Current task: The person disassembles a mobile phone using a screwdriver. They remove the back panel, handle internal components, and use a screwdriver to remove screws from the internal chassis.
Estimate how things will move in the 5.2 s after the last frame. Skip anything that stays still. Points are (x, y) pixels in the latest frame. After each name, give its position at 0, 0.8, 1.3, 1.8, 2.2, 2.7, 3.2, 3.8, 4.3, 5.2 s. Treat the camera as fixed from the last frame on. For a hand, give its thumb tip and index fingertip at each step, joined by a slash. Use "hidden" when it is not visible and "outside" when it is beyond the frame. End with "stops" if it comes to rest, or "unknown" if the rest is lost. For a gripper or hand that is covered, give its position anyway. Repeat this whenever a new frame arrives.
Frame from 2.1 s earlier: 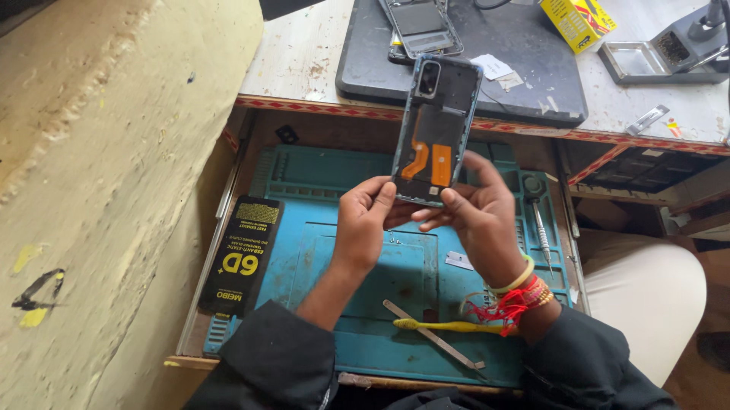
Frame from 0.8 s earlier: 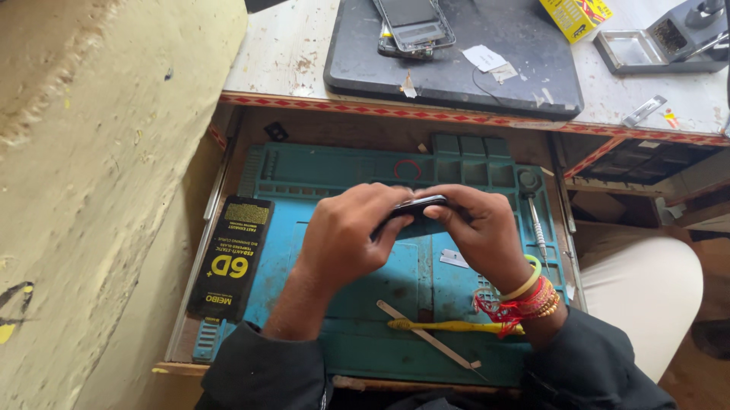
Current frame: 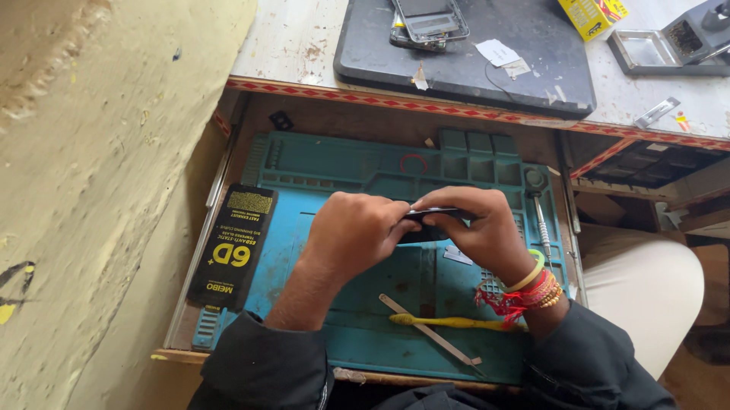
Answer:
smartphone with back panel off: (420, 221) (421, 219) (415, 217) (421, 220) (418, 229) (414, 164) (315, 181) (330, 190) (325, 189) (339, 198)
silver precision screwdriver: (541, 222) (541, 222) (541, 222) (541, 222) (541, 222) (541, 222) (550, 198) (559, 177) (435, 200) (431, 200)
left hand: (415, 225)/(402, 217) (413, 227)/(397, 222) (410, 224)/(397, 223) (416, 224)/(413, 216) (411, 224)/(417, 220) (387, 178)/(296, 126) (323, 157)/(316, 130) (322, 157)/(341, 135) (311, 151)/(336, 129) (323, 159)/(345, 127)
right hand: (429, 218)/(423, 202) (428, 223)/(425, 207) (427, 220)/(422, 211) (428, 226)/(428, 212) (431, 222)/(433, 214) (450, 201)/(459, 181) (467, 201)/(468, 184) (532, 189)/(536, 198) (433, 189)/(424, 197) (432, 187)/(419, 198)

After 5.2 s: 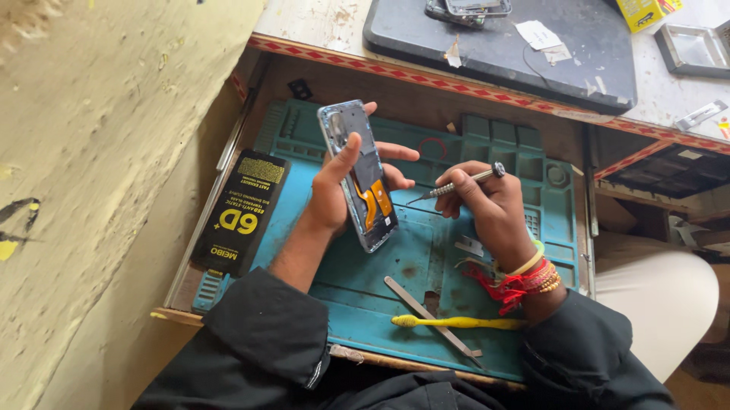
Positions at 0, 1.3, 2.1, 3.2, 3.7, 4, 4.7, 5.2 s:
smartphone with back panel off: (358, 175) (378, 176) (342, 165) (370, 175) (395, 191) (374, 181) (341, 170) (382, 187)
silver precision screwdriver: (456, 186) (475, 172) (432, 196) (465, 170) (460, 178) (475, 176) (433, 199) (462, 174)
left hand: (347, 132)/(371, 103) (374, 148)/(375, 117) (332, 130)/(339, 122) (362, 131)/(388, 123) (390, 153)/(423, 158) (369, 147)/(385, 137) (314, 135)/(334, 121) (376, 148)/(406, 149)
right hand: (455, 174)/(440, 185) (470, 165)/(462, 160) (442, 186)/(430, 190) (462, 165)/(454, 159) (452, 170)/(451, 167) (470, 167)/(461, 166) (433, 194)/(426, 197) (457, 166)/(451, 161)

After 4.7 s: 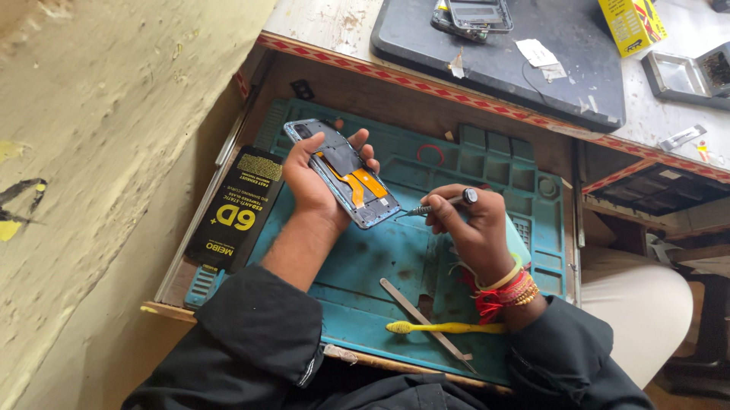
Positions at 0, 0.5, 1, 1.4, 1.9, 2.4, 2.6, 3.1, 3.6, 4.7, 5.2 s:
smartphone with back panel off: (342, 173) (382, 192) (388, 198) (375, 194) (396, 219) (394, 225) (394, 228) (366, 235) (367, 232) (365, 219) (368, 223)
silver precision screwdriver: (438, 205) (464, 182) (461, 186) (486, 179) (464, 191) (498, 185) (482, 178) (449, 186) (434, 198) stops
left hand: (318, 137)/(337, 124) (378, 153)/(406, 156) (383, 171)/(400, 159) (379, 156)/(385, 130) (377, 143)/(434, 153) (383, 151)/(440, 149) (386, 154)/(442, 151) (395, 154)/(416, 180) (406, 180)/(402, 186) (399, 165)/(412, 175) (402, 167)/(416, 175)
right hand: (432, 201)/(425, 203) (457, 175)/(451, 170) (452, 182)/(448, 178) (477, 171)/(470, 173) (471, 196)/(465, 179) (496, 182)/(541, 163) (490, 181)/(529, 163) (459, 190)/(465, 181) (441, 191)/(440, 192) (433, 197)/(435, 193) (434, 201)/(449, 199)

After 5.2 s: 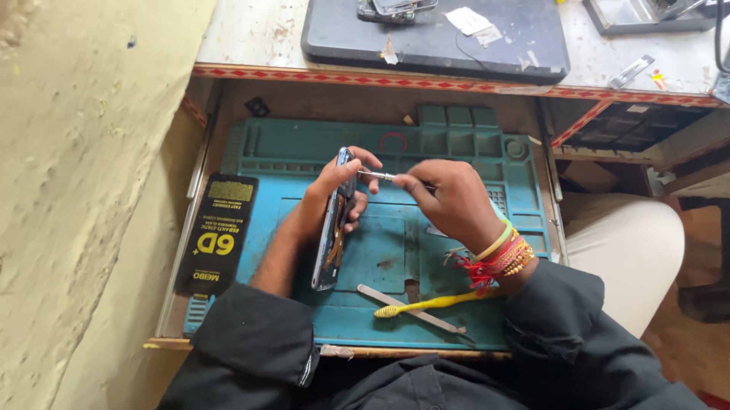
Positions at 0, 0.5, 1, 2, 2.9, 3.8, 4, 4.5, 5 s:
silver precision screwdriver: (394, 178) (397, 183) (396, 180) (392, 182) (393, 183) (383, 200) (385, 198) stops
left hand: (354, 160)/(374, 163) (354, 165)/(370, 167) (355, 164)/(370, 166) (324, 142)/(381, 156) (332, 141)/(384, 155) (332, 145)/(383, 158) (336, 145)/(382, 157) (344, 145)/(381, 155) (353, 150)/(376, 142)
right hand: (395, 186)/(410, 180) (391, 182)/(396, 174) (394, 187)/(402, 175) (398, 185)/(404, 182) (397, 184)/(398, 182) (382, 208)/(388, 195) (378, 208)/(385, 195) (387, 212)/(393, 191) (384, 206)/(390, 193)

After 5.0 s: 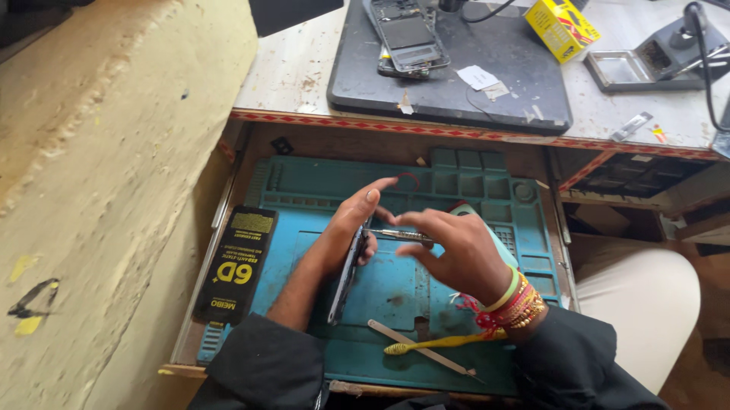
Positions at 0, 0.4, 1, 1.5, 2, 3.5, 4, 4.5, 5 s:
silver precision screwdriver: (405, 236) (399, 234) (399, 231) (397, 232) (408, 233) (408, 218) (408, 219) (410, 216) (411, 223)
left hand: (371, 190)/(392, 181) (364, 184)/(392, 186) (354, 182)/(389, 191) (360, 186)/(389, 198) (372, 197)/(396, 201) (370, 199)/(400, 196) (371, 196)/(400, 198) (372, 204)/(395, 207) (374, 204)/(390, 212)
right hand: (400, 242)/(405, 230) (398, 254)/(396, 224) (401, 243)/(405, 229) (401, 243)/(407, 230) (403, 239)/(409, 230) (418, 215)/(420, 212) (414, 226)/(422, 218) (421, 213)/(420, 206) (406, 234)/(418, 215)

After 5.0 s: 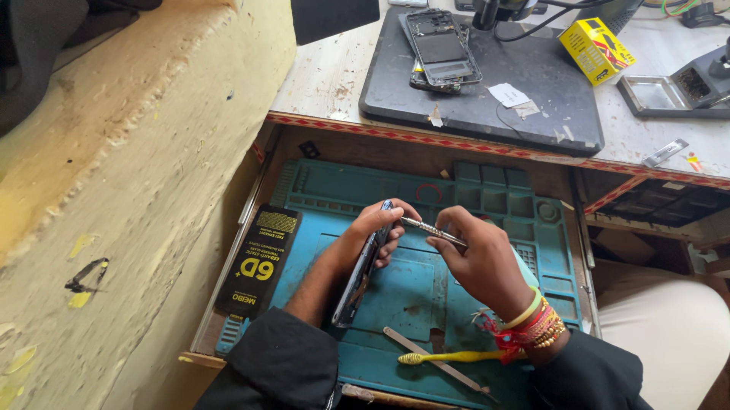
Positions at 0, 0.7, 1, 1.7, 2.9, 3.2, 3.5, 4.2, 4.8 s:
left hand: (399, 211)/(413, 219) (379, 190)/(418, 204) (376, 189)/(413, 202) (386, 196)/(418, 207) (391, 195)/(417, 215) stops
right hand: (429, 242)/(441, 224) (431, 239)/(435, 227) (436, 233)/(440, 220) (430, 238)/(429, 216) (437, 238)/(448, 215) (432, 241)/(447, 217) (432, 240)/(444, 216) (435, 239)/(439, 213) (433, 228)/(439, 220)

